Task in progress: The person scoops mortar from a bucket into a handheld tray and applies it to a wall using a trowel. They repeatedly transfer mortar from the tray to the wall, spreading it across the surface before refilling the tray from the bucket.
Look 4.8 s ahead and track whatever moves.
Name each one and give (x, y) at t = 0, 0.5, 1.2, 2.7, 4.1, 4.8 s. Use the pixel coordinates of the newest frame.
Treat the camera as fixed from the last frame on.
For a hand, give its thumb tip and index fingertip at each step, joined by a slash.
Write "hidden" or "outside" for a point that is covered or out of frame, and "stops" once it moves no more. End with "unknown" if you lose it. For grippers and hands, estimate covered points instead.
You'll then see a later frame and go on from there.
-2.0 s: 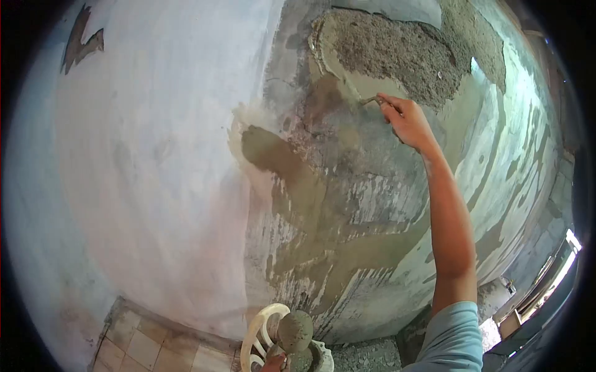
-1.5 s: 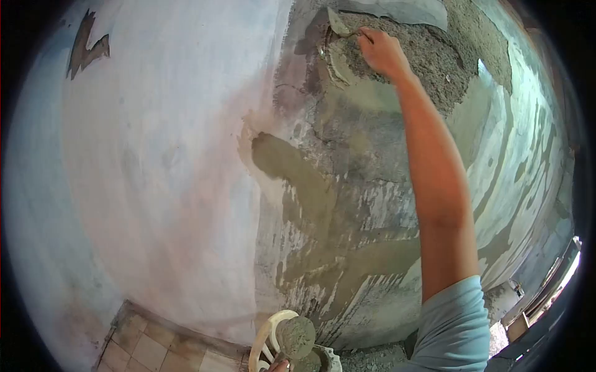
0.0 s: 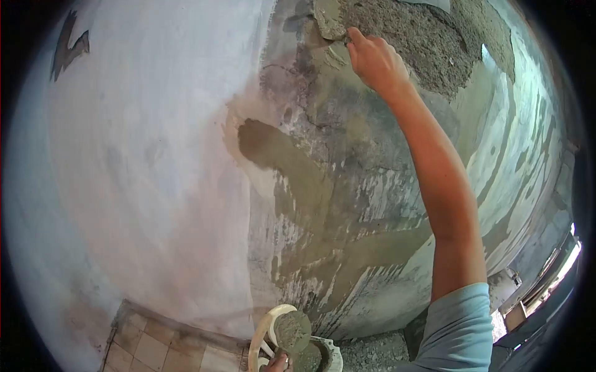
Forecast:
pointed trowel with wooden handle: (332, 26) (356, 86) (337, 4) (363, 86) (336, 330) (346, 219)
round handheld mortar tray: (292, 332) (306, 335) (295, 333) (304, 325) (314, 337) (295, 330)
left hand: (280, 353)/(286, 360) (293, 359)/(298, 363) (283, 358)/(288, 365) (298, 348)/(305, 356) (292, 354)/(292, 367) (277, 347)/(283, 355)
right hand: (352, 45)/(354, 32) (382, 109)/(377, 91) (363, 11)/(362, 2) (394, 93)/(387, 78) (346, 328)/(350, 335) (362, 247)/(341, 242)

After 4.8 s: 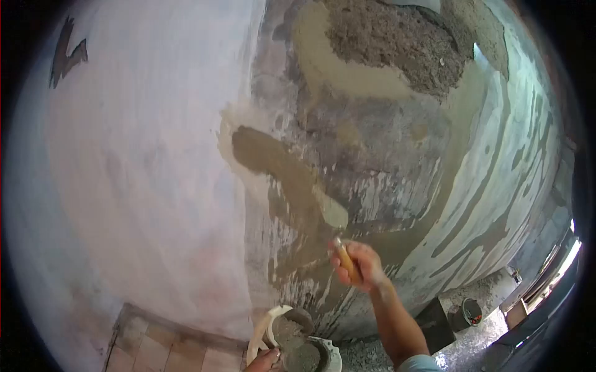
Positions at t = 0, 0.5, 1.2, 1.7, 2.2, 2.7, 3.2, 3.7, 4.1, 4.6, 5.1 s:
pointed trowel with wooden handle: (336, 221) (344, 46) (356, 52) (323, 64) (340, 55) (350, 38) (321, 90) (305, 84) (349, 30) (316, 95) (320, 85)
round handheld mortar tray: (292, 329) (286, 329) (293, 332) (299, 332) (297, 339) (300, 340) (297, 338) (300, 341) (296, 340) (292, 338) (298, 339)
left hand: (274, 346)/(280, 354) (272, 353)/(277, 354) (277, 355)/(282, 358) (281, 354)/(286, 352) (282, 360)/(287, 363) (283, 362)/(287, 364) (280, 358)/(285, 358) (286, 364)/(288, 366) (281, 363)/(284, 363) (278, 359)/(284, 366) (282, 359)/(286, 368)
right hand: (352, 248)/(332, 243) (367, 67)/(371, 50) (377, 77)/(376, 64) (347, 84)/(346, 72) (355, 80)/(355, 68) (367, 60)/(367, 49) (356, 98)/(349, 83) (325, 108)/(324, 93) (361, 48)/(362, 38) (347, 107)/(341, 93) (342, 108)/(341, 91)

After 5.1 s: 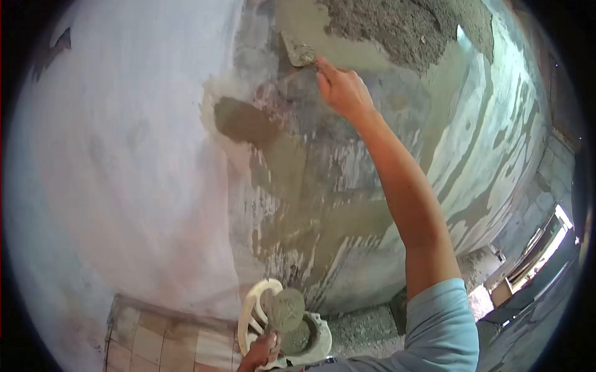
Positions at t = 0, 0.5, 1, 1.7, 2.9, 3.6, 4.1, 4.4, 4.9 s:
pointed trowel with wooden handle: (301, 55) (302, 259) (303, 306) (294, 297) (345, 64) (336, 77) (290, 261) (322, 216) (347, 29)
round handheld mortar tray: (286, 311) (274, 304) (279, 301) (278, 291) (285, 264) (275, 282) (280, 283) (279, 283) (275, 289)
left hand: (272, 332)/(277, 341) (261, 327)/(268, 339) (266, 320)/(271, 333) (273, 313)/(279, 324) (274, 293)/(281, 305) (267, 308)/(274, 319) (275, 302)/(281, 311) (269, 306)/(278, 315) (268, 314)/(274, 324)
right hand: (322, 76)/(321, 61) (321, 270)/(319, 272) (318, 313)/(320, 323) (308, 313)/(294, 317) (360, 98)/(349, 94) (356, 110)/(361, 88) (315, 271)/(306, 266) (346, 234)/(338, 221) (358, 49)/(363, 37)

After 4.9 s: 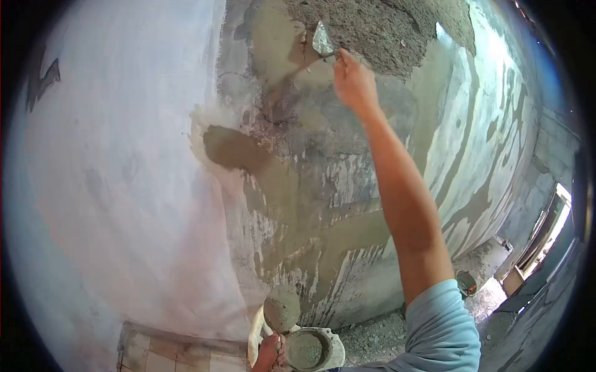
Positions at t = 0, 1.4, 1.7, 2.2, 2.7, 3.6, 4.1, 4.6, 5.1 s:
pointed trowel with wooden handle: (324, 45) (331, 34) (290, 63) (330, 55) (356, 70) (322, 69) (355, 73) (308, 145) (315, 304)
round handheld mortar tray: (281, 309) (284, 315) (287, 315) (293, 317) (293, 316) (283, 317) (288, 315) (288, 310) (286, 317)
right hand: (337, 64)/(341, 51) (347, 53)/(347, 42) (311, 80)/(310, 67) (348, 77)/(347, 62) (364, 94)/(366, 81) (332, 94)/(337, 82) (358, 102)/(360, 87) (329, 163)/(327, 140) (334, 311)/(329, 314)

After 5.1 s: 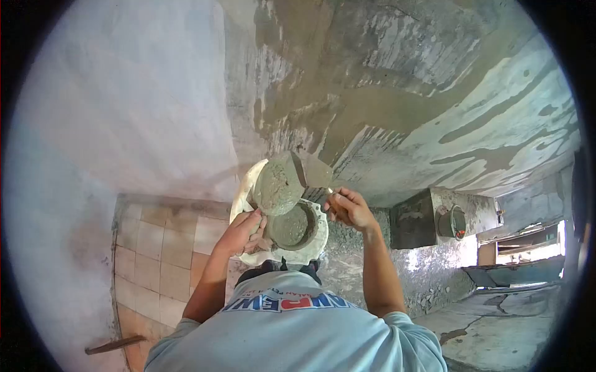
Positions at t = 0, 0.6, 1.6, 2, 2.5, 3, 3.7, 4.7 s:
pointed trowel with wooden handle: (316, 176) (300, 206) hidden hidden hidden hidden outside hidden
round handheld mortar tray: (278, 185) (282, 184) (282, 185) (263, 183) (276, 181) (279, 186) (286, 180) (292, 181)
left hand: (259, 210)/(262, 228) (266, 211)/(272, 224) (269, 215)/(274, 223) (255, 214)/(266, 225) (266, 213)/(271, 222) (268, 219)/(273, 224) (279, 214)/(278, 227) (282, 212)/(287, 225)
right hand: (336, 192)/(329, 194) (310, 224)/(305, 232) outside unknown

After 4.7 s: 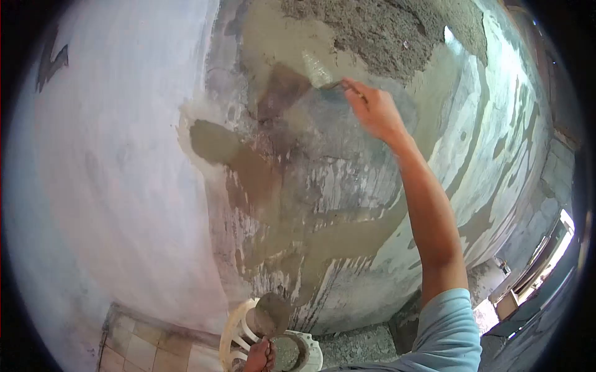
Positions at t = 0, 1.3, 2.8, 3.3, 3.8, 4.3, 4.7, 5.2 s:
pointed trowel with wooden handle: (322, 75) (369, 91) (316, 247) (304, 306) (308, 322) (307, 309) (352, 201) (348, 40)
round handheld mortar tray: (271, 315) (266, 324) (275, 311) (288, 323) (289, 316) (287, 310) (289, 312) (277, 312)
left hand: (264, 340)/(270, 350) (256, 344)/(258, 354) (266, 334)/(274, 340) (270, 337)/(271, 351) (270, 327)/(269, 340) (278, 328)/(284, 338) (277, 333)/(283, 343) (262, 336)/(264, 346)
right hand: (350, 89)/(346, 79) (387, 111)/(387, 95) (342, 260)/(341, 250) (324, 315)/(319, 311) (318, 328)/(313, 326) (326, 322)/(312, 326) (367, 231)/(351, 226) (372, 71)/(376, 60)

